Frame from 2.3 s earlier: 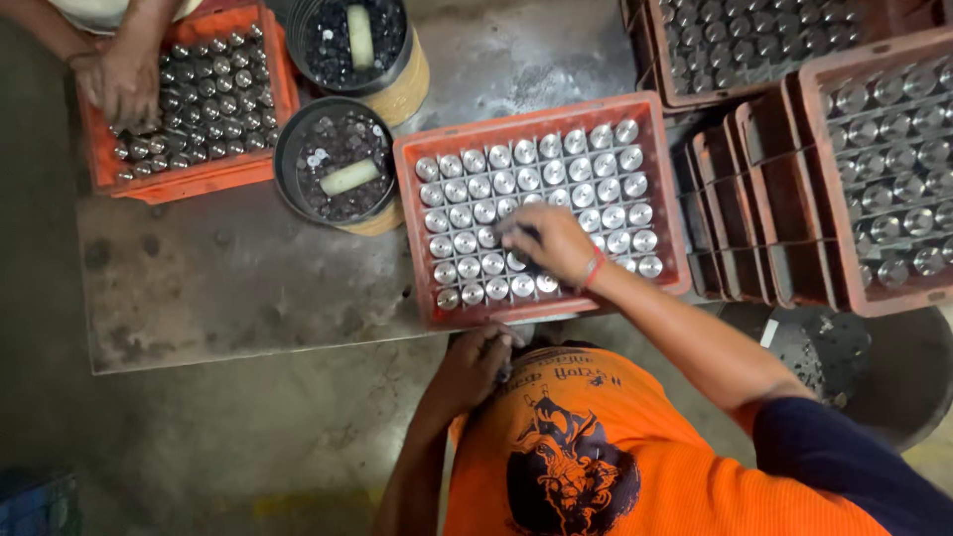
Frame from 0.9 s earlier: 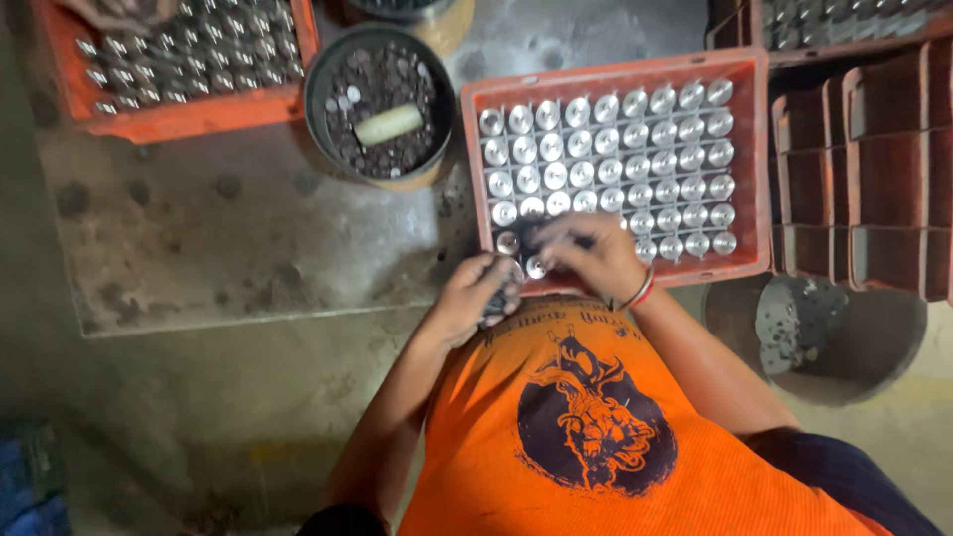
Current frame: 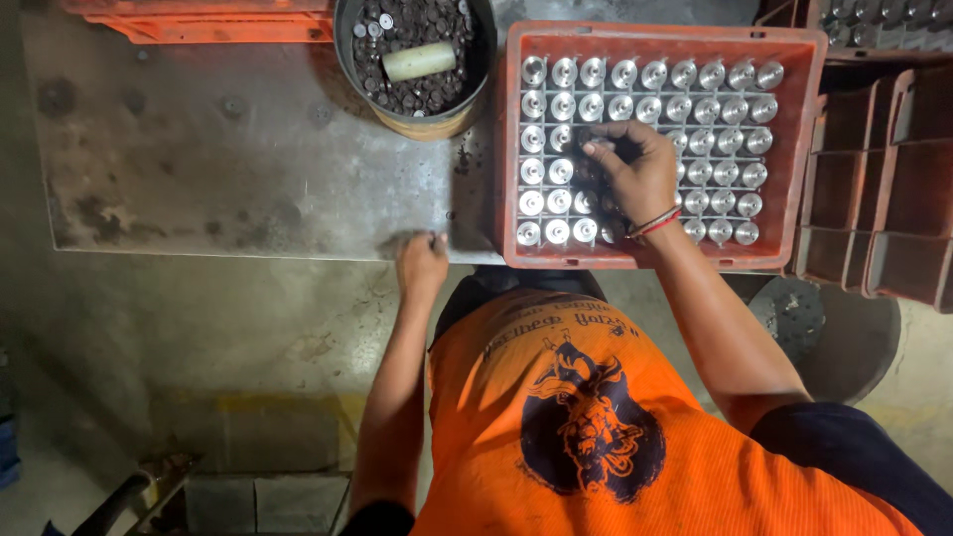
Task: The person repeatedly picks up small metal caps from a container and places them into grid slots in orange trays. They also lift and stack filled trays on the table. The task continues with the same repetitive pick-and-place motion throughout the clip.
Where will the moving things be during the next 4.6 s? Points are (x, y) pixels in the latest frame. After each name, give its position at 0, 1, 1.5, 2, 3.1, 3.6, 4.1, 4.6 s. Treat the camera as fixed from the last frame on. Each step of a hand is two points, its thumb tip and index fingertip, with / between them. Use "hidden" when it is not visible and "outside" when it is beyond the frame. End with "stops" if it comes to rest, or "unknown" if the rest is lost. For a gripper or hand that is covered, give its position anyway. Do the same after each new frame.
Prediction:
handful of small dark metal caps: hidden (464, 232) (517, 246) (526, 236) (526, 229) (545, 241) (551, 237) (542, 243)
left hand: (446, 231)/(439, 239) (472, 206)/(479, 226) (526, 207)/(534, 228) (554, 225)/(549, 238) (533, 199)/(532, 200) (558, 199)/(562, 215) (577, 221)/(563, 251) (559, 191)/(564, 237)
right hand: (589, 148)/(593, 136) (559, 66)/(556, 64) (543, 190)/(537, 184) (582, 79)/(575, 70) (557, 206)/(557, 190) (613, 106)/(625, 83) (625, 76)/(622, 62) (571, 217)/(556, 198)

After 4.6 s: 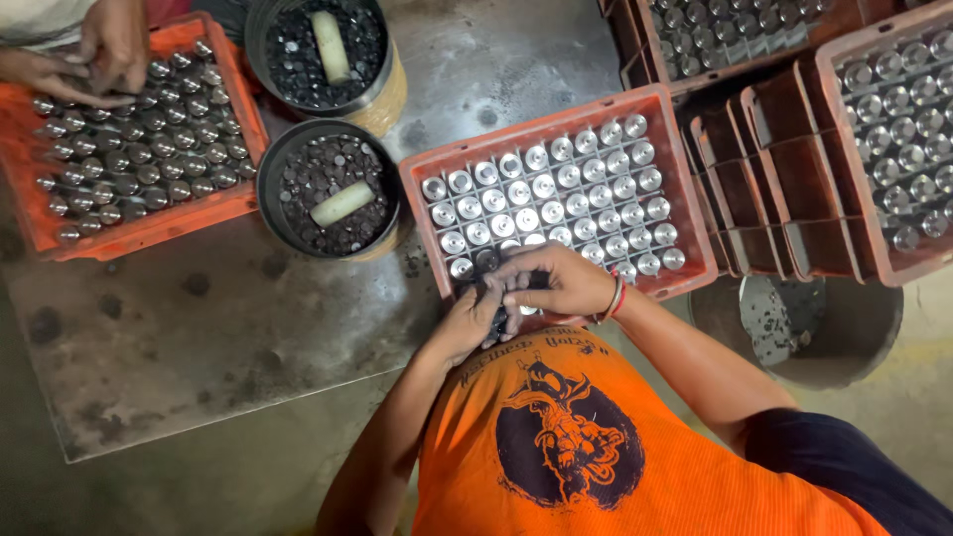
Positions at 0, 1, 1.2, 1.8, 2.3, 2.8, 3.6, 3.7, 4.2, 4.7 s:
left hand: (494, 275)/(515, 310) (512, 309)/(521, 323) (523, 320)/(522, 326) (535, 335)/(519, 328) (494, 278)/(504, 295) (530, 319)/(518, 320) (492, 293)/(506, 304) (494, 298)/(510, 310) (511, 320)/(516, 322) (497, 307)/(505, 323)
right hand: (507, 299)/(490, 286) (536, 162)/(533, 150) (535, 155)/(530, 154) (522, 326)/(525, 308) (503, 303)/(497, 268) (563, 146)/(555, 134) (498, 291)/(485, 272) (484, 254)/(479, 240) (444, 199)/(443, 199) (503, 321)/(481, 303)

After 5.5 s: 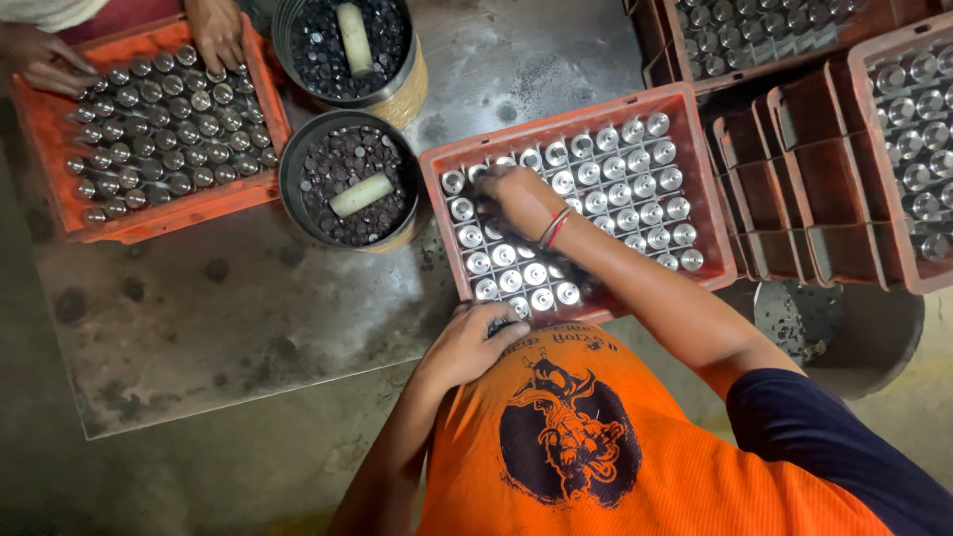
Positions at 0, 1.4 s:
left hand: (523, 325)/(514, 322) (504, 322)/(508, 335)

